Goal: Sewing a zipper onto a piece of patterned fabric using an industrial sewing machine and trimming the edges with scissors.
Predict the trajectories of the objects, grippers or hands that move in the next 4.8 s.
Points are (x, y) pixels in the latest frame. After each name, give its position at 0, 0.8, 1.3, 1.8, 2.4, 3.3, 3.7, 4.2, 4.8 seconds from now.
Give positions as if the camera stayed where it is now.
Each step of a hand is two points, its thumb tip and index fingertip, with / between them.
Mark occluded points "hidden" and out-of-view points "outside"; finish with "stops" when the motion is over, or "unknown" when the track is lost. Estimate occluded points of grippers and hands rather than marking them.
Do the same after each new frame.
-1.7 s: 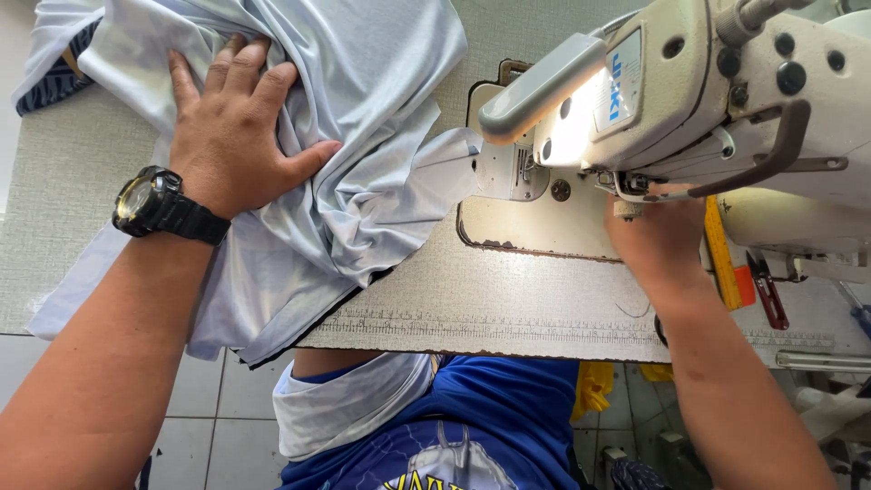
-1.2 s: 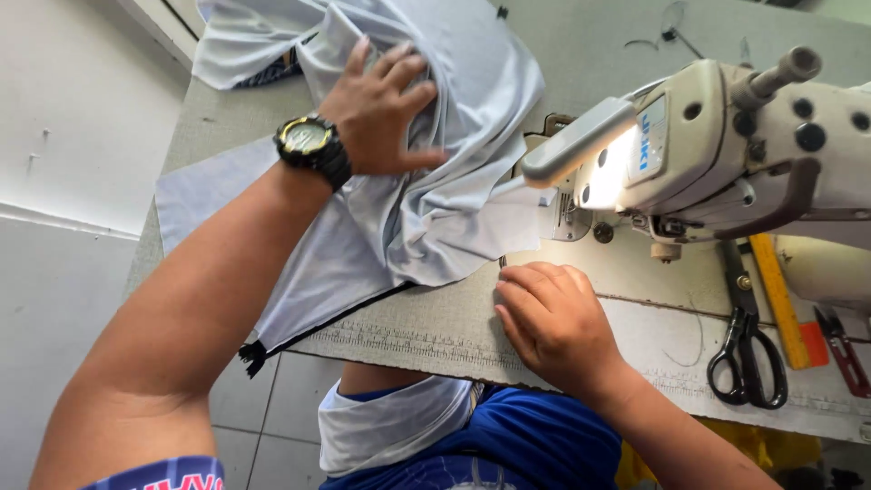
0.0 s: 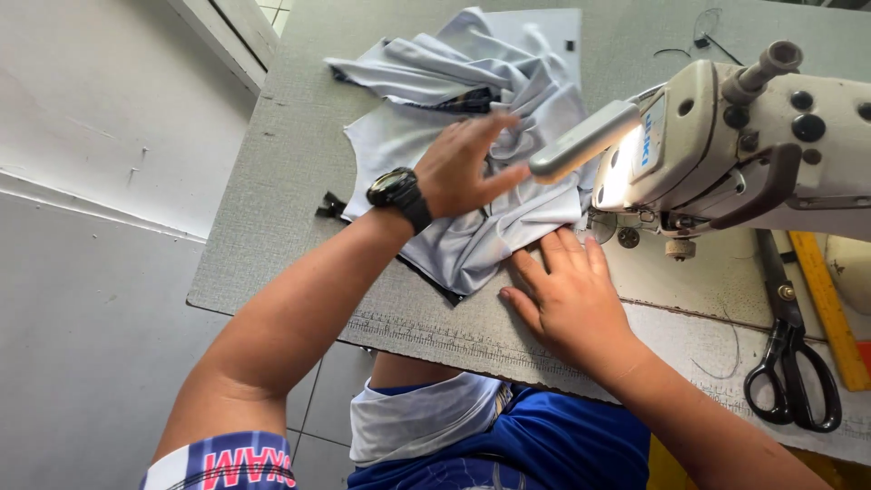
patterned fabric with white lining and black zipper: (470, 150) (408, 213) (467, 184) (395, 219) (419, 235) (440, 245) (472, 241) (433, 240) (433, 236)
left hand: (528, 175)/(522, 119) (342, 232)/(271, 188) (466, 193)/(461, 173) (339, 224)/(320, 234) (421, 244)/(362, 182) (430, 215)/(411, 195) (438, 213)/(418, 187) (337, 214)/(316, 213) (461, 236)/(449, 239)
right hand: (505, 292)/(516, 254) (477, 261)/(460, 235) (471, 263)/(469, 228) (470, 256)/(465, 222) (471, 271)/(468, 249) (474, 270)/(455, 239) (490, 254)/(492, 193) (489, 255)/(517, 180) (485, 251)/(520, 178)

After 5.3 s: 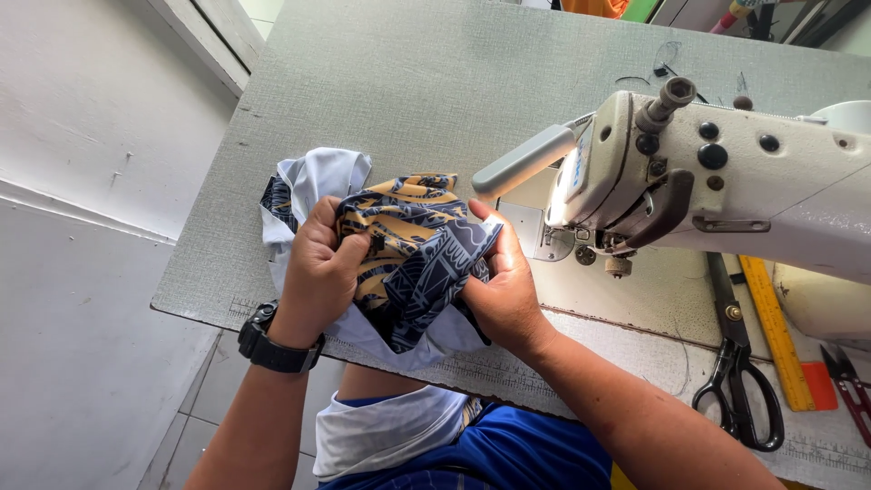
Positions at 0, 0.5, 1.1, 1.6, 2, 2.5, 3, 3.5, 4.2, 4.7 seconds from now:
patterned fabric with white lining and black zipper: (381, 252) (379, 256) (363, 262) (352, 269) (349, 268) stops
left hand: (365, 233)/(365, 229) (337, 225)/(336, 230) (292, 241)/(294, 245) (253, 254)/(252, 257) (280, 268)/(262, 248) (401, 301)/(386, 279) (386, 306)/(381, 302) (386, 328)/(375, 341) (396, 342)/(382, 337) (393, 337)/(379, 336)
right hand: (444, 268)/(474, 204) (451, 253)/(442, 220) (462, 250)/(460, 237) (460, 251)/(460, 241) (454, 255)/(458, 242) (458, 254)/(458, 255) (456, 259)/(468, 266) stops

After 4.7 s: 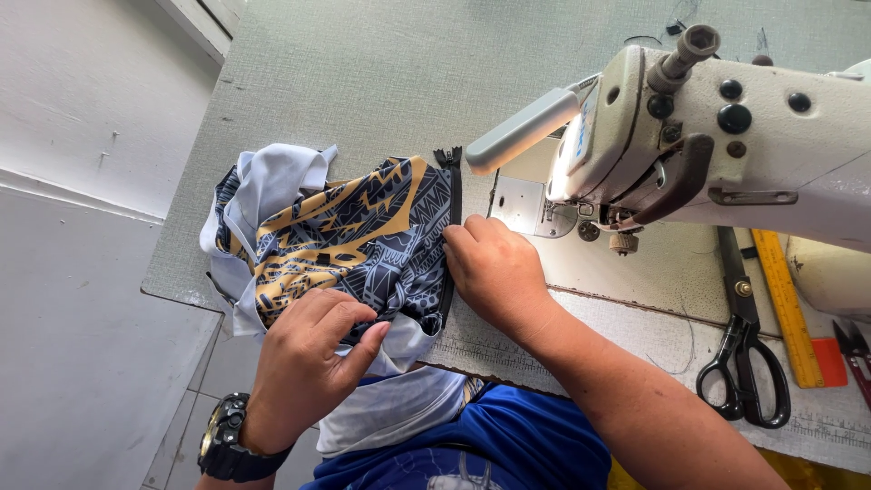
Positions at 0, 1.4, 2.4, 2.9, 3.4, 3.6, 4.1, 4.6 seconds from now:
patterned fabric with white lining and black zipper: (333, 249) (336, 242) (338, 248) (338, 248) (340, 242) (341, 247) (352, 244) (340, 243)
left hand: (385, 325)/(371, 324) (410, 319)/(403, 317) (249, 304)/(265, 312) (357, 254)/(337, 233) (200, 179)/(198, 138) (343, 200)/(339, 185) (387, 199)/(381, 202) (435, 182)/(426, 184)
right hand: (450, 242)/(462, 250) (450, 243)/(445, 239) (443, 268)/(441, 238) (443, 270)/(442, 239) (438, 275)/(446, 240) (439, 273)/(444, 239) (438, 270)/(444, 238) (441, 327)/(441, 309)

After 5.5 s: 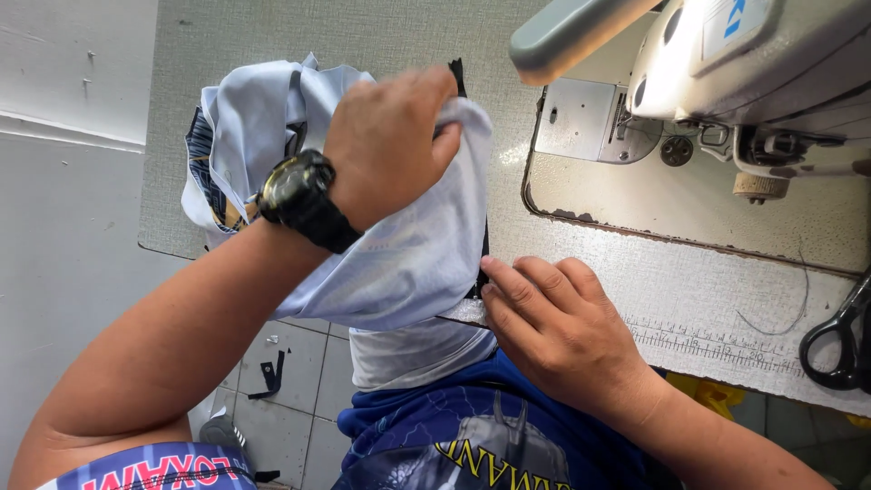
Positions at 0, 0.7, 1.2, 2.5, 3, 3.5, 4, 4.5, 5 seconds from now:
patterned fabric with white lining and black zipper: (351, 191) (346, 192) (342, 192) (343, 192) (343, 189) (341, 189) (394, 228) (390, 226) (406, 211)
left hand: (456, 125)/(443, 107) (477, 269)/(477, 256) (471, 141)/(444, 79) (463, 124)/(465, 127) (457, 126)/(465, 109) (480, 184)/(467, 109) (561, 272)/(562, 201) (553, 279)/(555, 214) (581, 245)/(585, 179)
right hand: (494, 308)/(490, 296) (495, 307)/(488, 293) (497, 306)/(488, 295) (496, 312)/(489, 296) (495, 314)/(486, 292) (496, 315)/(489, 294) (583, 237)/(566, 200) (579, 229)/(568, 193) (645, 131)/(663, 108)

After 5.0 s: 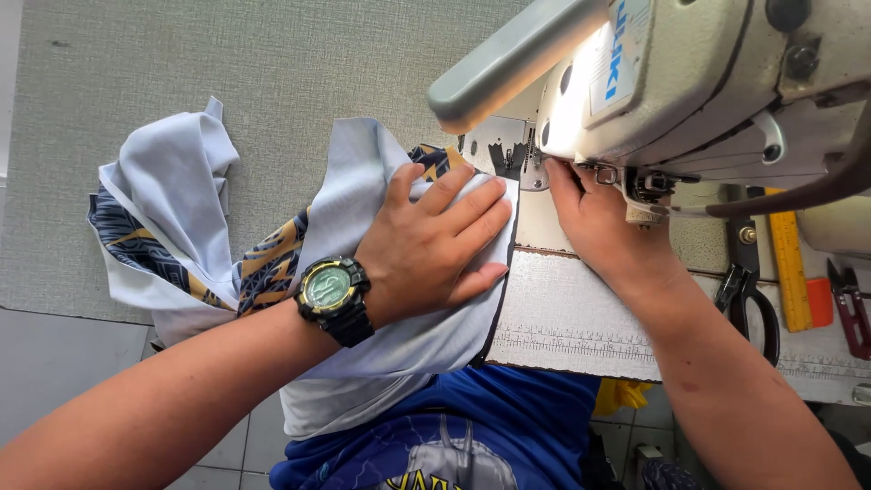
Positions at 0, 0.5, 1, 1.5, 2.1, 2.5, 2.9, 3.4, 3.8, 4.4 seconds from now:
patterned fabric with white lining and black zipper: (333, 245) (334, 220) (338, 212) (339, 209) (348, 210) (353, 215) (355, 216) (353, 215) (351, 195) (366, 205)
left hand: (505, 267)/(504, 207) (519, 246)/(521, 183) (521, 244)/(525, 180) (522, 242)/(526, 178) (504, 270)/(520, 232) (508, 276)/(521, 242) (512, 278)/(528, 244) (514, 279)/(529, 241) (502, 260)/(527, 218) (510, 311)/(515, 290)
right hand: (550, 160)/(563, 140) (580, 145)/(572, 124) (560, 149)/(582, 108) (562, 159)/(578, 130) (560, 254)/(561, 238) (550, 279)/(533, 245) (565, 261)/(539, 225) (554, 259)/(532, 226) (563, 241)/(546, 197) (541, 311)/(524, 283)

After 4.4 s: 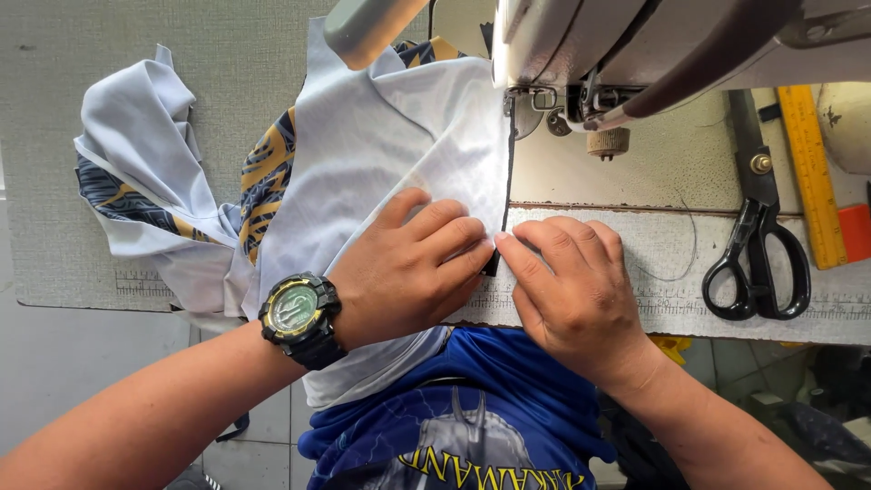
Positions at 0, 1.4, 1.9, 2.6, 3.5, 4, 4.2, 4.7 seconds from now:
patterned fabric with white lining and black zipper: (324, 170) (309, 140) (310, 136) (306, 127) (299, 102) (290, 94) (290, 95) (298, 92)
left hand: (487, 268)/(489, 245) (483, 213)/(491, 189) (477, 224)/(494, 192) (484, 206)/(494, 171) (489, 160)/(493, 136) (492, 138)/(492, 115) (493, 137)/(491, 116) (496, 134)/(490, 125)
right hand: (523, 266)/(502, 238) (535, 194)/(507, 171) (547, 191)/(512, 169) (528, 192)/(505, 165) (531, 161)/(514, 152) (542, 152)/(512, 130) stops

